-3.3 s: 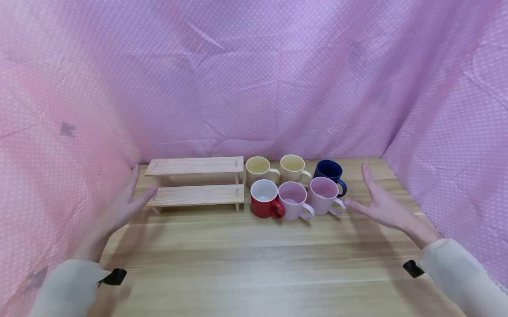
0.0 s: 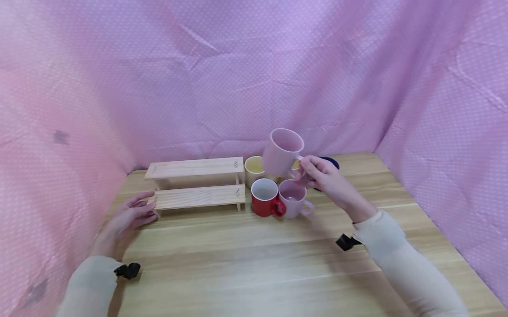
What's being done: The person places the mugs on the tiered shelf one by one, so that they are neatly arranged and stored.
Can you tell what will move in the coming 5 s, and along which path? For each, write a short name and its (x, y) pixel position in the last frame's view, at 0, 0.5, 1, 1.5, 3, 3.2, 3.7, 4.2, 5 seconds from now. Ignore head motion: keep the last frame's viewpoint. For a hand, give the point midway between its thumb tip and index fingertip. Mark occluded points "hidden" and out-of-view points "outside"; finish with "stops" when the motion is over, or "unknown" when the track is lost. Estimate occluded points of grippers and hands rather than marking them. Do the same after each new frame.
pink mug: (283, 151) (214, 149) (178, 151) (163, 154) stops
right hand: (299, 166) (225, 160) (181, 160) (165, 163) (165, 164) (174, 159) (225, 153) (313, 168) (314, 201)

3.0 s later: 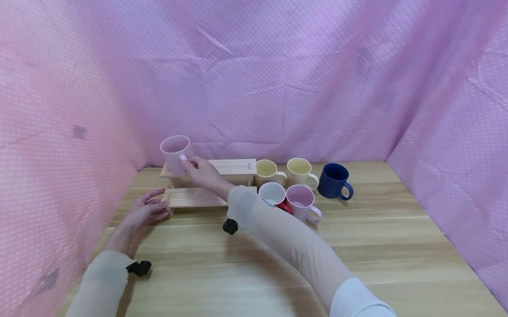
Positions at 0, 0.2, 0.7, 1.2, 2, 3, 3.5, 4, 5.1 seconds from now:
pink mug: (301, 200) (301, 200) (301, 200) (301, 200) (301, 200) (299, 203) (300, 202) (304, 193) (294, 172)
right hand: (177, 163) (186, 158) (237, 155) (323, 173) (323, 207) (310, 216) (310, 218) (315, 211) (308, 187)

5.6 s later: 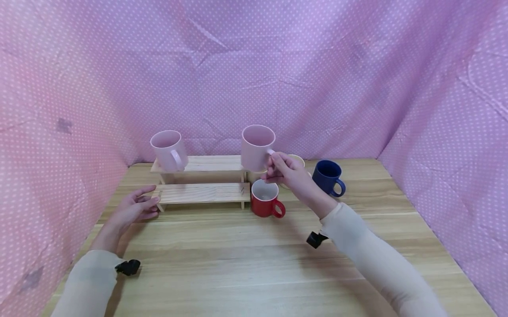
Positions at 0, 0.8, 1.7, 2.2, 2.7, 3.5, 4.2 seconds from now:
pink mug: (257, 147) (217, 142) (203, 146) stops
right hand: (268, 162) (220, 149) (204, 155) (205, 155) (228, 157) (288, 196) (273, 211)

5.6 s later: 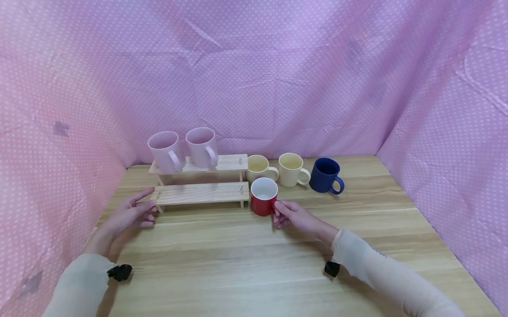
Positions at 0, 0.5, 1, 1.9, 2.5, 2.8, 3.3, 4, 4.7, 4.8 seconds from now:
red mug with white inside: (264, 196) (264, 197) (266, 179) (244, 147) (233, 147) stops
right hand: (273, 211) (273, 212) (276, 195) (249, 159) (237, 156) (235, 156) (237, 154) (334, 147) (338, 181) (336, 183)

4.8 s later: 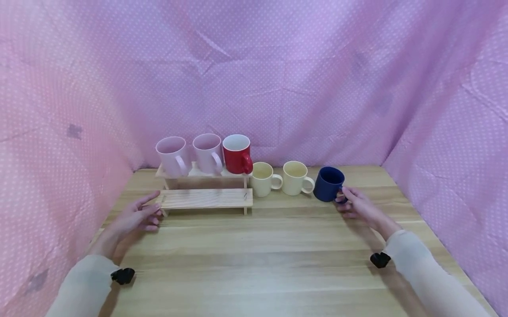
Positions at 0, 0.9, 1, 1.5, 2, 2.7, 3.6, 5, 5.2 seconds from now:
dark blue mug: (329, 183) (330, 184) (330, 185) (342, 183) (315, 191) (221, 196) (168, 186) stops
right hand: (340, 191) (341, 198) (341, 199) (356, 202) (334, 211) (233, 210) (171, 200) (176, 201) (187, 196)

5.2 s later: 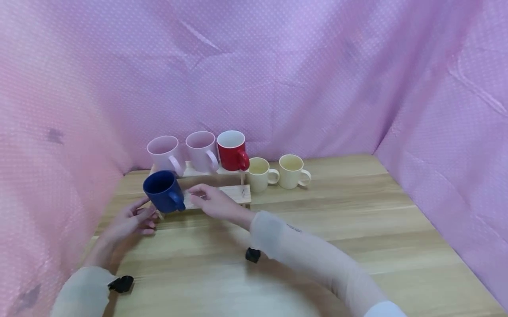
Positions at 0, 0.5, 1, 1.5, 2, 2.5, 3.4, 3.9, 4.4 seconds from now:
pale yellow mug: (291, 171) (291, 171) (291, 171) (291, 171) (294, 172) (295, 176) (262, 182) (224, 180) (200, 185)
right hand: (184, 196) (273, 170) (318, 164) (304, 178) (301, 182) (305, 189) (286, 198) (242, 196) (213, 199)

